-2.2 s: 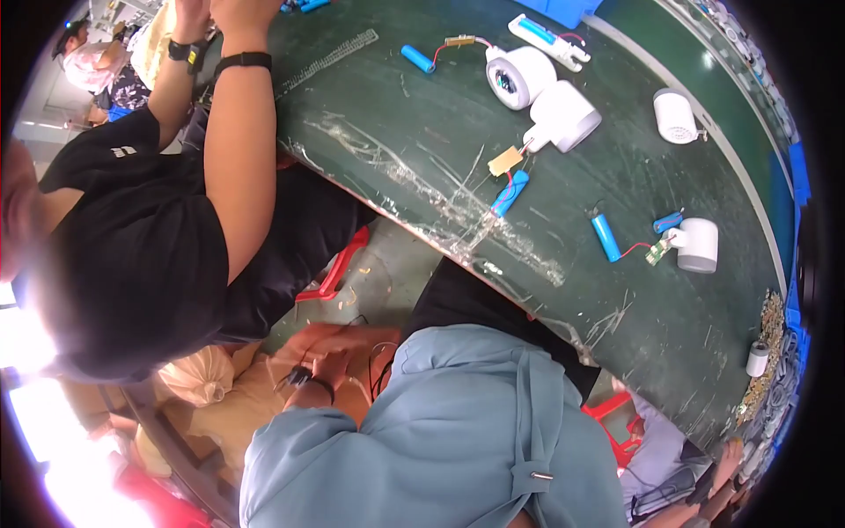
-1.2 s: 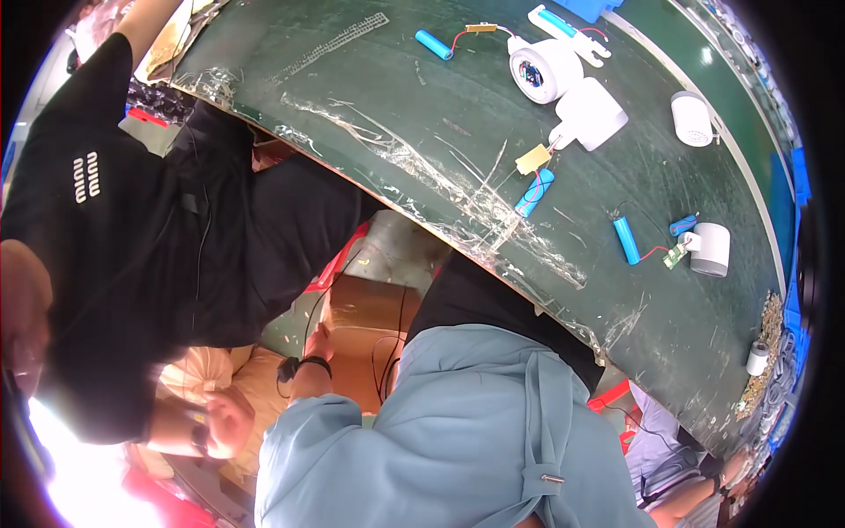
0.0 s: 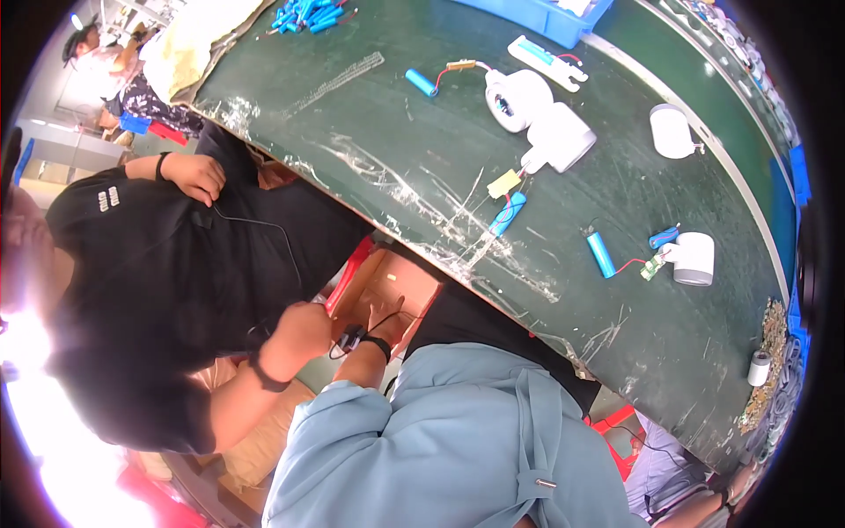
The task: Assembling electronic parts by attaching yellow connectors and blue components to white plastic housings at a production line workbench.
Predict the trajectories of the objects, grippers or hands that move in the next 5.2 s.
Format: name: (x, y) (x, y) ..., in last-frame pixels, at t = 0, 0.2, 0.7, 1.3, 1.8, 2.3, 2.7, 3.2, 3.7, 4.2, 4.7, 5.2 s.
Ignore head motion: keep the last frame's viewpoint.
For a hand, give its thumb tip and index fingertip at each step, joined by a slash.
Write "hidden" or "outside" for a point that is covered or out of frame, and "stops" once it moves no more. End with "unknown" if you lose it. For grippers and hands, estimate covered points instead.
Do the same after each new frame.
brown cardboard box: (391, 297) (389, 311) (471, 337) stops
white fan head with circuit board: (693, 259) (693, 259) (693, 259) (693, 259) (675, 228) (617, 159) stops
white fan head with circuit board: (672, 131) (672, 131) (672, 131) (672, 131) (672, 131) (672, 131) (687, 167) (704, 235) (689, 233) (686, 236) (675, 235) (673, 235)
blue battery with wire lead: (664, 238) (664, 238) (664, 238) (663, 210) (661, 187) (639, 267) (632, 248) (624, 252) (615, 256) (619, 256) (612, 264) (609, 266)
left hand: (388, 314)/(389, 300) (303, 246)/(293, 252) (516, 348)/(528, 346) (633, 230)/(643, 210) (640, 175)/(655, 164) (639, 273)/(649, 265) (637, 250)/(645, 242) (638, 269)/(654, 260) (630, 268)/(636, 257) (630, 265)/(643, 260) (621, 276)/(635, 268) (618, 277)/(633, 269)
right hand: (711, 461)/(719, 453) (615, 439)/(622, 435) (616, 449)/(609, 445) (666, 378)/(673, 349) (639, 249)/(680, 211) (681, 177)/(687, 145) (672, 223)/(666, 229) (671, 282)/(655, 264) (655, 282)/(638, 273) (647, 289)/(635, 289) (640, 293)/(633, 298) (640, 294)/(635, 303)

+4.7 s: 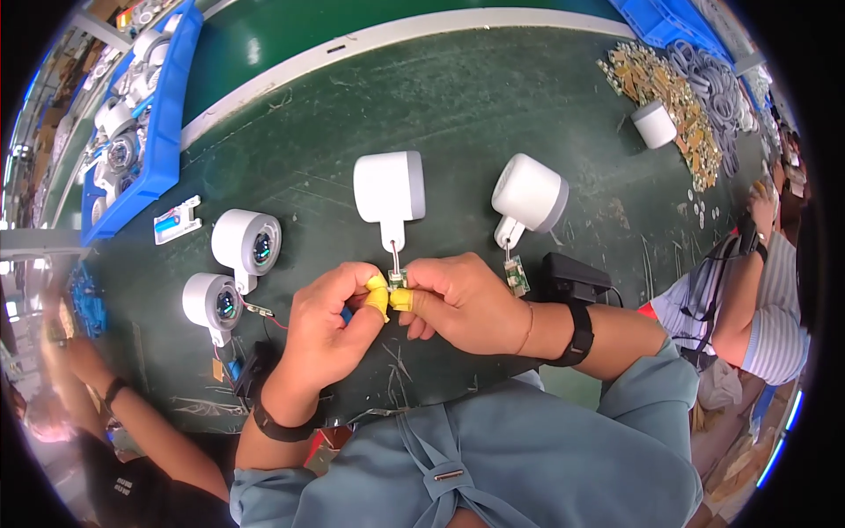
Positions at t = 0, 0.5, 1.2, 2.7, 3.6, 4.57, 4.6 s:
white fan head with circuit board: (389, 187) (387, 191) (386, 185) (386, 179) (298, 285) stops
blue battery with wire lead: (346, 314) (346, 319) (361, 329) (355, 319) (261, 355) stops
white handle shell with battery: (177, 220) (177, 220) (177, 220) (177, 220) (177, 220) (402, 365) (407, 359)
white fan head with circuit board: (531, 193) (531, 193) (531, 193) (531, 193) (531, 193) (526, 199) (518, 205)
left hand: (372, 305)/(376, 284) (370, 309)/(374, 287) (363, 293)/(373, 274) (359, 282)/(362, 258) (175, 293)/(169, 266) (376, 343)/(388, 329) (386, 336)/(395, 320)
right hand: (407, 295)/(405, 307) (409, 295)/(413, 308) (403, 278)/(408, 286) (370, 296)/(386, 286) (390, 306)/(398, 297) (480, 288)/(470, 298) (472, 291)/(463, 301)

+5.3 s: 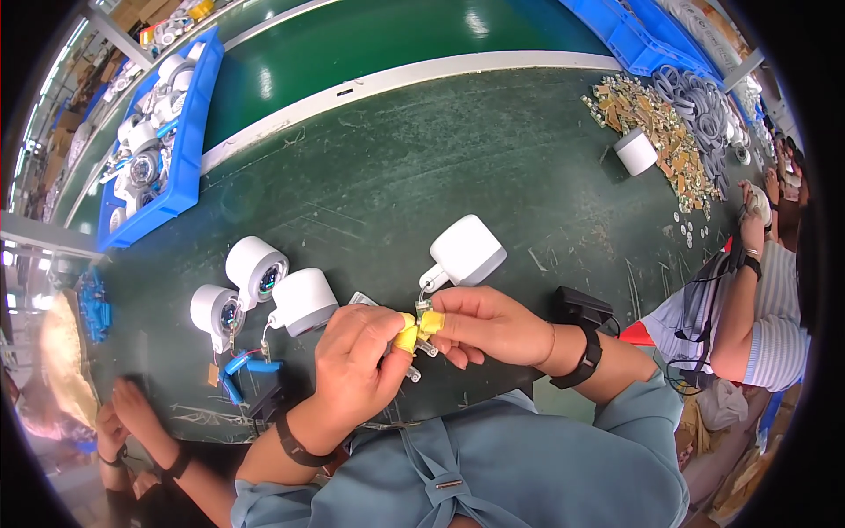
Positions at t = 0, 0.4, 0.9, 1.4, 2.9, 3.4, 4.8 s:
white handle shell with battery: (389, 338) (396, 344) (388, 340) (385, 337) (370, 337) (369, 344) (134, 364)
white fan head with circuit board: (467, 251) (468, 250) (463, 253) (456, 261) (457, 249) (447, 250) (126, 338)
left hand: (404, 337)/(404, 320) (402, 344)/(403, 321) (400, 342)/(401, 317) (400, 343)/(402, 323) (400, 334)/(399, 311) (391, 330)/(390, 309) (106, 347)/(109, 345)
right hand: (433, 328)/(435, 342) (433, 331)/(436, 335) (438, 329)/(433, 335) (435, 329)/(430, 334) (409, 339)/(426, 329) (403, 338)/(417, 328) (428, 382)/(422, 375)

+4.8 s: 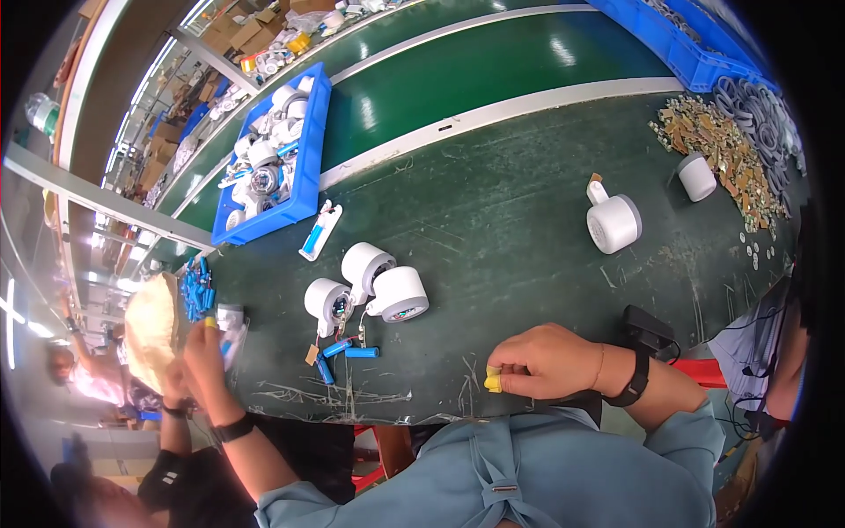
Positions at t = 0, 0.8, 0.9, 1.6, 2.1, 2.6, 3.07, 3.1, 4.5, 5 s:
white handle shell with battery: (231, 341) hidden hidden (252, 319) (252, 319) hidden hidden hidden hidden hidden
white fan head with circuit board: (614, 223) (614, 223) (614, 223) (567, 244) (575, 235) (587, 229) (570, 226) (569, 227) (535, 284) (537, 281)
white handle shell with battery: (319, 231) (314, 246) (290, 230) (465, 381) (471, 380) (469, 373) (465, 376) (466, 376) (468, 359) (468, 378)
left hand: (207, 321)/(210, 321) (298, 222)/(304, 220) (272, 223)/(281, 221) (459, 353)/(471, 338) (467, 348)/(477, 334) (473, 351)/(479, 334) (467, 355)/(475, 339) (468, 354)/(475, 340) (472, 354)/(475, 335) (473, 352)/(475, 330)
right hand: (503, 383)/(498, 376) (507, 343)/(502, 333) (547, 276)/(552, 255) (573, 299)/(558, 285) (534, 313)/(547, 295) (620, 292)/(615, 279) (609, 289)/(582, 283) (602, 292)/(577, 287) (502, 350)/(495, 361) (502, 350)/(499, 359)

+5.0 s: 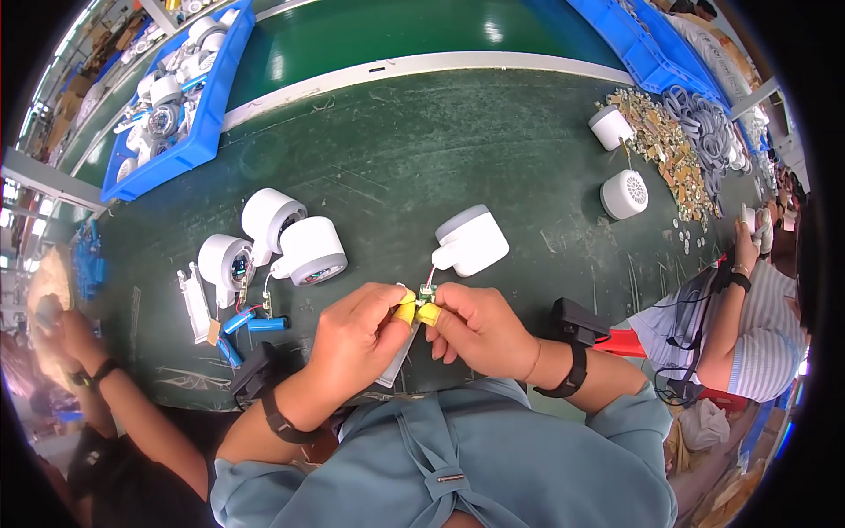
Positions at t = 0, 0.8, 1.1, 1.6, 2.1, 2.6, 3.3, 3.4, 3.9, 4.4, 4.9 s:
white fan head with circuit board: (313, 251) (313, 251) (313, 251) (313, 251) (313, 251) (313, 251) (313, 251) (313, 251) (313, 251) (313, 251) (321, 235)
blue battery with wire lead: (267, 323) (267, 323) (267, 323) (267, 323) (267, 323) (267, 323) (267, 323) (267, 323) (267, 323) (301, 333) (417, 331)
white fan head with circuit board: (471, 240) (471, 238) (468, 242) (463, 243) (462, 260) (476, 295) (388, 412) (280, 420) (117, 284) stops
white handle shell with battery: (396, 350) (405, 356) (406, 354) (404, 360) (411, 352) (413, 354) (298, 389) (195, 386) (114, 318) (122, 335) (122, 335)
white handle shell: (194, 304) (194, 304) (194, 304) (194, 304) (194, 304) (194, 304) (194, 304) (194, 304) (194, 304) (171, 312) (334, 362)
left hand: (399, 320)/(403, 294) (401, 320)/(406, 303) (406, 317)/(403, 299) (396, 320)/(395, 298) (399, 318)/(395, 299) (401, 325)/(416, 304) (266, 428)/(276, 416) (168, 418)/(166, 397) (118, 302)/(111, 292) (188, 322)/(163, 305) (331, 379)/(314, 339)
right hand: (433, 316)/(429, 327) (426, 318)/(437, 318) (415, 329)/(434, 324) (414, 336)/(429, 324) (469, 283)/(469, 209) (491, 331)/(469, 262) (436, 421)/(402, 370) (415, 419)/(374, 373) (342, 362)/(318, 338) (327, 331)/(322, 319) (451, 329)/(439, 309)

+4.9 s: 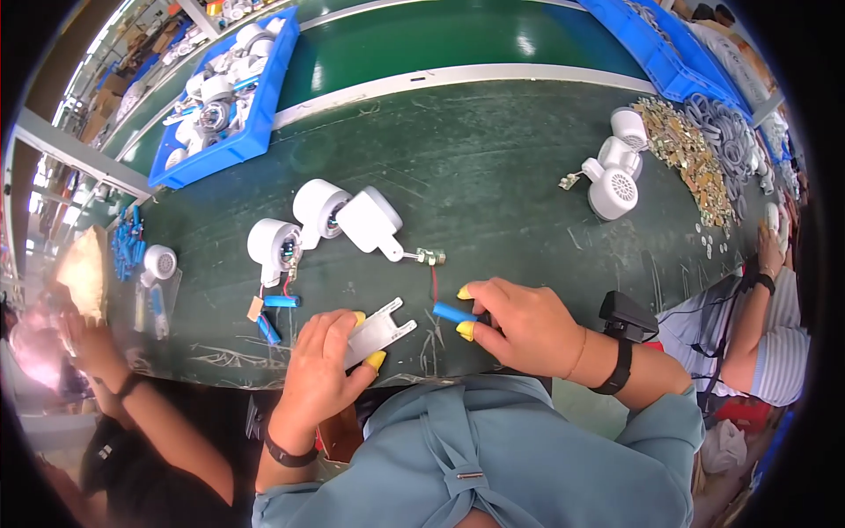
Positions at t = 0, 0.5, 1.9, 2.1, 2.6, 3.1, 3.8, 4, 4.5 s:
white fan head with circuit board: (322, 209) (322, 209) (322, 209) (322, 209) (322, 209) (322, 209) (325, 209) (339, 238) (364, 254)
white fan head with circuit board: (370, 219) (371, 218) (380, 223) (380, 223) (387, 236) (158, 227) (173, 238) stops
blue battery with wire lead: (453, 314) (442, 330) (381, 346) (380, 345) hidden hidden (204, 244) stops
white handle shell: (374, 335) (357, 344) (398, 337) (400, 336) (347, 333) (107, 251) (211, 233) stops
left hand: (366, 362)/(354, 319) (342, 374)/(319, 329) (384, 369)/(364, 311) (402, 356)/(378, 300) (311, 333)/(328, 284) (99, 239)/(104, 229) (325, 298)/(326, 276) (375, 313)/(388, 285) (306, 290)/(316, 266)
right hand: (483, 317)/(474, 296) (461, 313)/(441, 312) (496, 248)/(485, 224) (486, 255)/(476, 235) (486, 245)/(477, 225) (476, 256)/(466, 243) (456, 283)/(446, 269) (431, 333)/(416, 320) (440, 313)/(424, 295)

